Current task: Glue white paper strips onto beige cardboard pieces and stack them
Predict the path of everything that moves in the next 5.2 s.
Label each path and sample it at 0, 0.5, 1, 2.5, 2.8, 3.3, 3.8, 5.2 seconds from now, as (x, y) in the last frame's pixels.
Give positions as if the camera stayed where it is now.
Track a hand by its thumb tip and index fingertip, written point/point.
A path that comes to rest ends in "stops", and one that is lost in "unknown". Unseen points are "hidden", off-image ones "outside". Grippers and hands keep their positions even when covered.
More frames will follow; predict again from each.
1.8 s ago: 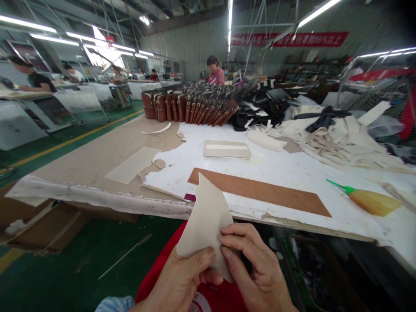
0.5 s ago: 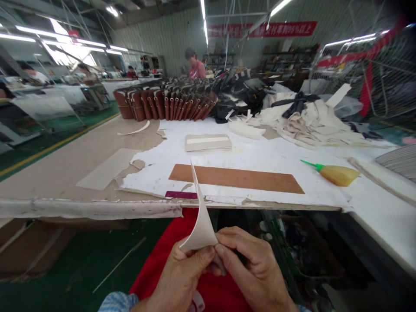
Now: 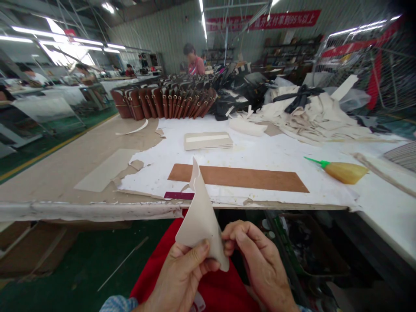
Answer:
beige cardboard piece: (202, 218) (214, 208) (238, 183) (228, 176) stops
yellow glue bottle with green nozzle: (343, 172) (343, 172) (343, 172) (343, 172) (343, 172) (353, 164) (312, 178) (290, 172)
left hand: (213, 242)/(214, 234) (227, 226)/(227, 216) (213, 204)/(219, 193) (225, 199)/(231, 189) (239, 200)/(241, 192) (238, 202)/(241, 193) (242, 202)/(243, 194) (243, 203)/(243, 194)
right hand: (240, 230)/(232, 247) (237, 246)/(229, 222) (271, 182)/(269, 178) (345, 234)/(338, 220) (342, 174)/(368, 164) (342, 160)/(362, 157) (297, 177)/(309, 166) (276, 168)/(283, 165)

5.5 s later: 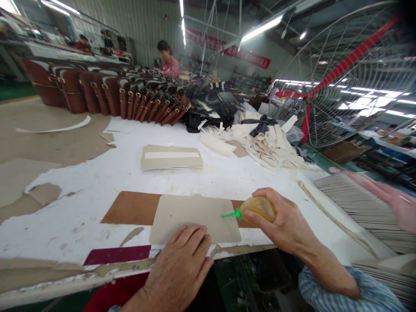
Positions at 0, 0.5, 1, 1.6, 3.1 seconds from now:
beige cardboard piece: (195, 217) (194, 216) (196, 220) (192, 226) (191, 225)
yellow glue bottle with green nozzle: (257, 210) (264, 213) (261, 210) (214, 208) (201, 206)
left hand: (212, 257)/(213, 240) (212, 257)/(213, 240) (211, 263)/(210, 240) (158, 241)/(164, 231) (159, 240)/(164, 232)
right hand: (246, 209)/(251, 200) (252, 211)/(258, 203) (249, 204)/(257, 198) (202, 207)/(211, 198) (189, 207)/(196, 194)

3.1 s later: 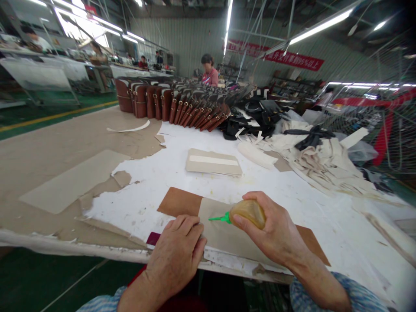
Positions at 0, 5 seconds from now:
beige cardboard piece: (233, 232) (241, 224)
yellow glue bottle with green nozzle: (246, 215) (380, 239)
left hand: (202, 237)/(206, 231) (207, 235)/(205, 242)
right hand: (236, 214)/(243, 202) (279, 258)/(277, 269)

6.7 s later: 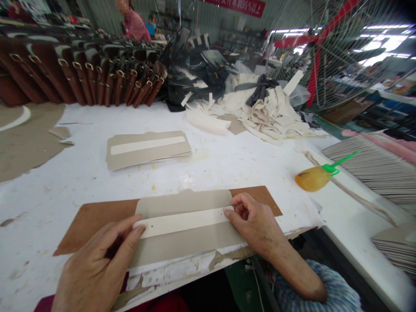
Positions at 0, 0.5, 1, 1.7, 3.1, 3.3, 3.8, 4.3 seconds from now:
white paper strip: (184, 221) (186, 221) (194, 223) (195, 222) (190, 221) stops
left hand: (137, 228)/(140, 223) (138, 230)/(142, 223) (134, 237)/(145, 233) (139, 229)/(146, 225) (155, 254)/(167, 237) (169, 261)/(167, 230) (166, 259)/(171, 239) (133, 270)/(135, 240)
right hand: (229, 210)/(232, 209) (229, 211)/(233, 214) (227, 214)/(236, 215) (228, 216)/(237, 216) (238, 222)/(221, 215) (248, 234)/(221, 214) (245, 237)/(221, 217) (233, 228)/(228, 212)

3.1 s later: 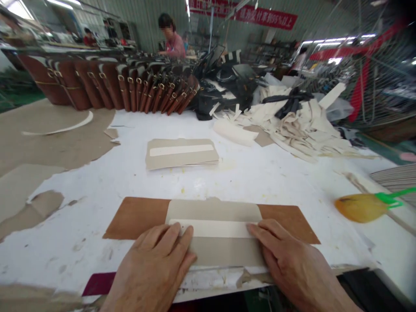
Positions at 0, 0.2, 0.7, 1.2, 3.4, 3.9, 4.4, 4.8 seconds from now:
beige cardboard piece: (214, 232) (214, 232) (214, 232) (214, 235) (181, 155) stops
beige cardboard piece: (23, 186) (23, 186) (23, 186) (23, 186) outside hidden (223, 250) (225, 237)
white paper strip: (214, 229) (214, 228) (213, 229) (214, 233) (180, 151) stops
left hand: (183, 255)/(192, 240) (193, 265)/(193, 233) (194, 262)/(197, 243) (163, 266)/(167, 237) outside outside/(18, 248) (178, 310)/(192, 268) (189, 289)/(197, 263)
right hand: (268, 240)/(248, 229) (279, 256)/(248, 228) (275, 259)/(248, 230) (261, 245)/(255, 227) unknown

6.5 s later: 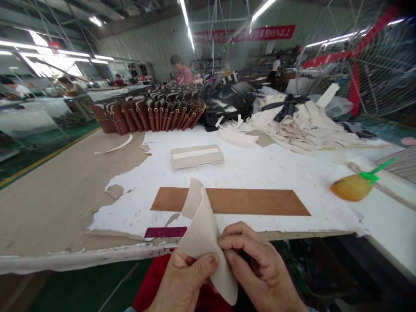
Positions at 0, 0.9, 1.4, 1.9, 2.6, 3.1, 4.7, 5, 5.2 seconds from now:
beige cardboard piece: (204, 234) (200, 229) (207, 221) (207, 209) (202, 212) (218, 208) hidden (210, 206) (214, 206)
yellow glue bottle with green nozzle: (353, 187) (353, 187) (353, 187) (353, 187) (353, 187) (353, 187) (346, 182) (349, 178) (329, 194)
left hand: (221, 256)/(222, 242) (220, 255)/(223, 246) (214, 243)/(220, 241) (244, 241)/(240, 232) (197, 235)/(205, 223) (208, 236)/(213, 222) unknown
right hand: (228, 248)/(218, 252) (225, 252)/(217, 261) unknown

